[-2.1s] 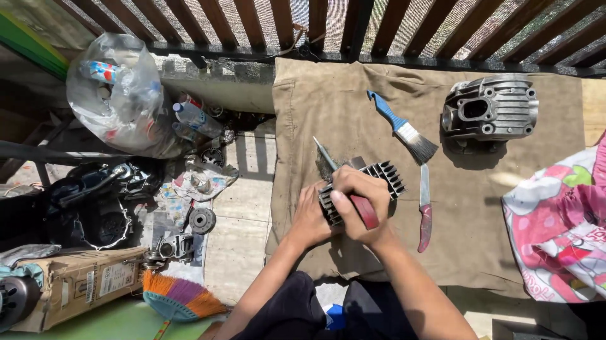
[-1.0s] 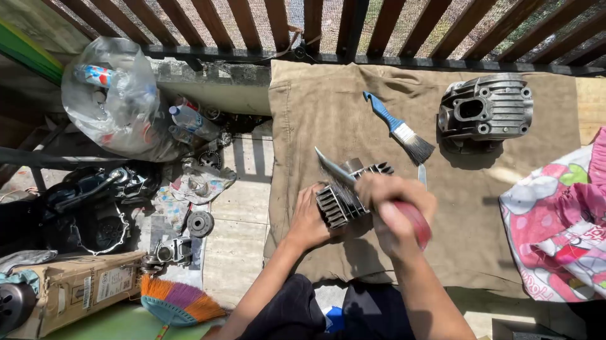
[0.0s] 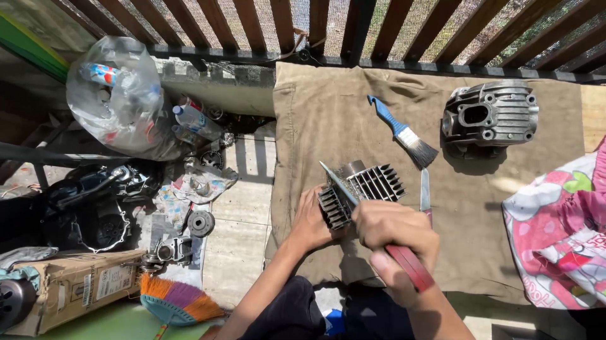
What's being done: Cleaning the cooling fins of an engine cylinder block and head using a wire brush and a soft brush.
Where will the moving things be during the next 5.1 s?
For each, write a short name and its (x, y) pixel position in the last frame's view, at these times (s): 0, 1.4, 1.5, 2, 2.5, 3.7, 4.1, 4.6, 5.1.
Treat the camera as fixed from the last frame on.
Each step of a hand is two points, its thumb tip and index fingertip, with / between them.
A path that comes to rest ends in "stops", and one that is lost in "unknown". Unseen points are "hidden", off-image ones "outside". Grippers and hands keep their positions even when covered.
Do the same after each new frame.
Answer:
wire brush with red handle: (352, 198) (357, 217) (344, 204) (341, 200) (343, 184) (351, 205) (363, 185) (356, 179) (347, 173)
finned engine cylinder block: (361, 193) (364, 194) (361, 194) (363, 195) (362, 199) (362, 197) (354, 203) (352, 205) (349, 203)
left hand: (345, 226)/(335, 192) (349, 228)/(336, 193) (347, 228)/(338, 198) (346, 227)/(338, 211) (348, 235)/(336, 199) (349, 231)/(341, 200) (352, 233)/(334, 193) (349, 232)/(333, 197) (346, 228)/(331, 190)
right hand: (371, 265)/(375, 259) (385, 290)/(388, 285) (370, 259)/(372, 254) (365, 244)/(366, 243) (350, 216)/(348, 224) (366, 273)/(369, 265) (416, 219)/(406, 224) (403, 202)/(391, 203) (378, 196)/(370, 196)

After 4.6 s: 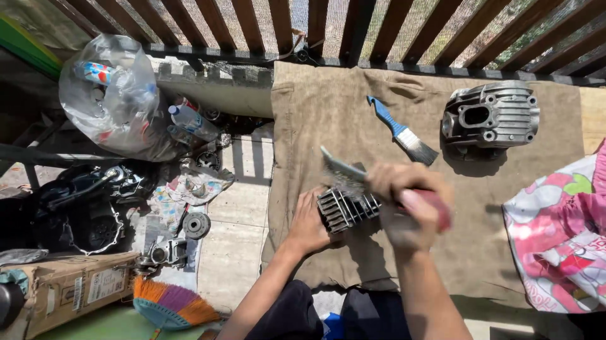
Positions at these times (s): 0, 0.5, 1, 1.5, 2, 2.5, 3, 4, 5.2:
wire brush with red handle: (360, 176) (351, 170) (359, 176) (352, 177) (360, 195) (408, 212) (436, 202) (448, 212) (357, 208)
finned engine cylinder block: (351, 205) (348, 202) (351, 199) (349, 202) (359, 193) (358, 196) (381, 187) (378, 184) (358, 188)
left hand: (348, 232)/(332, 196) (345, 228)/(331, 189) (343, 223)/(335, 185) (342, 224)/(333, 187) (346, 230)/(328, 193) (343, 224)/(335, 188) (360, 227)/(348, 175) (361, 221)/(345, 175) (347, 220)/(325, 184)
right hand: (408, 200)/(394, 201) (383, 193)/(373, 194) (401, 211)/(395, 207) (387, 217)/(380, 211) (409, 228)/(411, 199) (465, 262)/(484, 265) (438, 263)/(432, 254) (463, 282)/(486, 248) (379, 260)/(383, 231)

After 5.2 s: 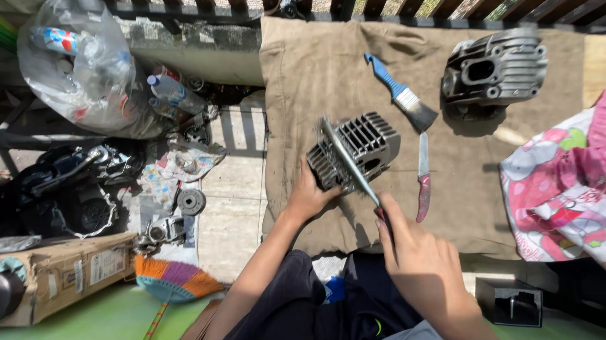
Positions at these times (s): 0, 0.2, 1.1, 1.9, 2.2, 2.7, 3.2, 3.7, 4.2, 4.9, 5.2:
wire brush with red handle: (356, 174) (368, 194) (378, 111) (400, 87) (412, 96) (432, 65) (383, 46) (355, 66) (423, 111) (433, 56) (414, 44)
finned engine cylinder block: (355, 153) (357, 160) (348, 160) (362, 164) (368, 167) (357, 137) (334, 141) (326, 155) (353, 157) (369, 160) (378, 157)
left hand: (345, 187)/(320, 151) (345, 194)/(324, 154) (350, 196)/(322, 153) (344, 172)/(330, 154) (348, 179)/(328, 154) (356, 170)/(316, 124) (350, 187)/(305, 156) (322, 200)/(297, 176) (367, 205)/(341, 194) (339, 143)/(353, 124) (352, 161)/(349, 138)
right hand: (381, 226)/(384, 196) (394, 253)/(400, 222) (386, 163)/(399, 142) (405, 133)/(410, 127) (417, 147)/(421, 138) (412, 115)/(412, 104) (375, 90)/(369, 81) (357, 115)/(358, 101) (398, 172)/(400, 158) (425, 105)/(420, 95) (415, 89)/(410, 80)

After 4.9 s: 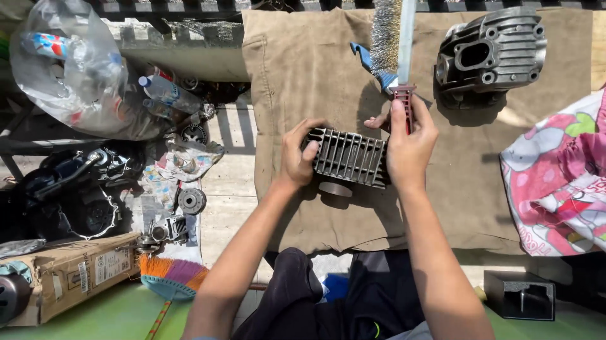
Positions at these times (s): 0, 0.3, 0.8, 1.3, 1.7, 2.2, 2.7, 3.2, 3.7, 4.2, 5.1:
wire brush with red handle: (403, 52) (383, 41) (412, 191) (372, 132) (373, 142) (366, 136) (383, 169) (368, 150) (387, 215) (380, 201) (378, 172)
finned engine cylinder block: (348, 161) (357, 157) (352, 173) (350, 160) (357, 168) (350, 165) (357, 173) (353, 179) (362, 170) (358, 173) (350, 188)
left hand: (316, 145)/(333, 125) (331, 162)/(329, 138) (358, 199)/(333, 153) (340, 162)/(327, 143) (347, 171)/(337, 149) (315, 144)/(321, 144) (324, 153)/(328, 157) (325, 155)/(327, 159) (325, 141)/(326, 139) (316, 147)/(312, 144) (332, 150)/(321, 148)
right hand: (399, 102)/(394, 92) (388, 86)/(383, 77) (423, 251)/(433, 224) (374, 184)/(386, 159) (377, 192)/(386, 175) (369, 188)/(381, 164) (406, 217)/(407, 186) (385, 200)/(383, 168) (398, 292)/(413, 260) (391, 244)/(406, 231) (371, 219)/(384, 217)

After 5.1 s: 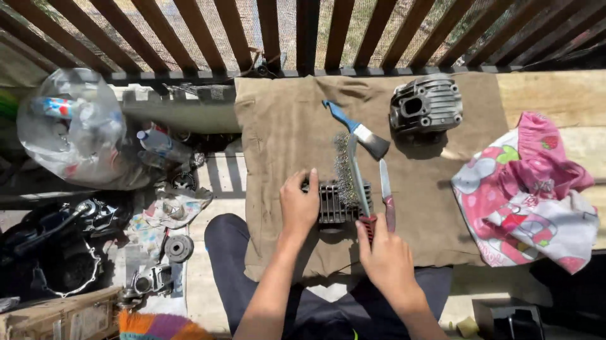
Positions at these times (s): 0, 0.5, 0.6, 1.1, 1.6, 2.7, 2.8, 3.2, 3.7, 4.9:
wire brush with red handle: (358, 184) (359, 165) (364, 189) (364, 164) (358, 164) (356, 152) (362, 157) (370, 182) (432, 168) (433, 157)
finned engine cylinder block: (337, 203) (337, 190) (333, 195) (338, 189) (335, 190) (337, 193) (336, 192) (337, 192) (343, 187) (347, 185)
left hand: (315, 173)/(306, 173) (311, 165)/(319, 174) (310, 168)/(314, 174) (314, 170)/(313, 168) (309, 167)/(316, 172) (313, 170)/(319, 178) (312, 167)/(317, 177) (315, 169)/(316, 171) (312, 162)/(318, 171) (315, 160)/(312, 164)
right hand: (361, 228)/(372, 224) (360, 203)/(370, 204) (365, 233)/(371, 230) (367, 210)/(371, 209) (359, 204)/(369, 209) (358, 192)/(372, 189) (361, 197)/(373, 195) (369, 223)/(381, 212) (427, 204)/(435, 194) (415, 205)/(417, 190)

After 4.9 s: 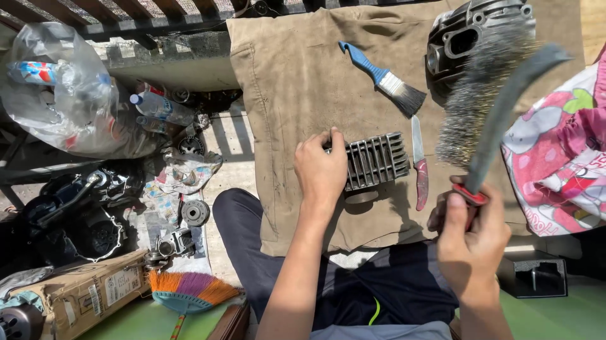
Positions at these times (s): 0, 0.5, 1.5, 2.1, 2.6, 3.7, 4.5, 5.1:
wire brush with red handle: (488, 142) (408, 212) (382, 212) (382, 201) (386, 187) (389, 188) (386, 188) (390, 199)
finned engine cylinder block: (369, 163) (364, 174) (372, 194) (369, 195) (370, 201) (369, 192) (360, 181) (364, 180)
left hand: (335, 132)/(330, 135) (330, 143)/(327, 146) (334, 161)/(338, 178) (333, 161)/(332, 176) (336, 170)/(337, 180) (337, 162)/(339, 173) (333, 148)/(337, 168) (330, 146)/(332, 172)
right hand: (454, 197)/(458, 180) (422, 274)/(439, 232) (387, 260)/(400, 243) (389, 248)/(398, 234) (387, 232)/(398, 225) (399, 243)/(401, 207) (405, 242)/(396, 206) (410, 263)/(411, 223)

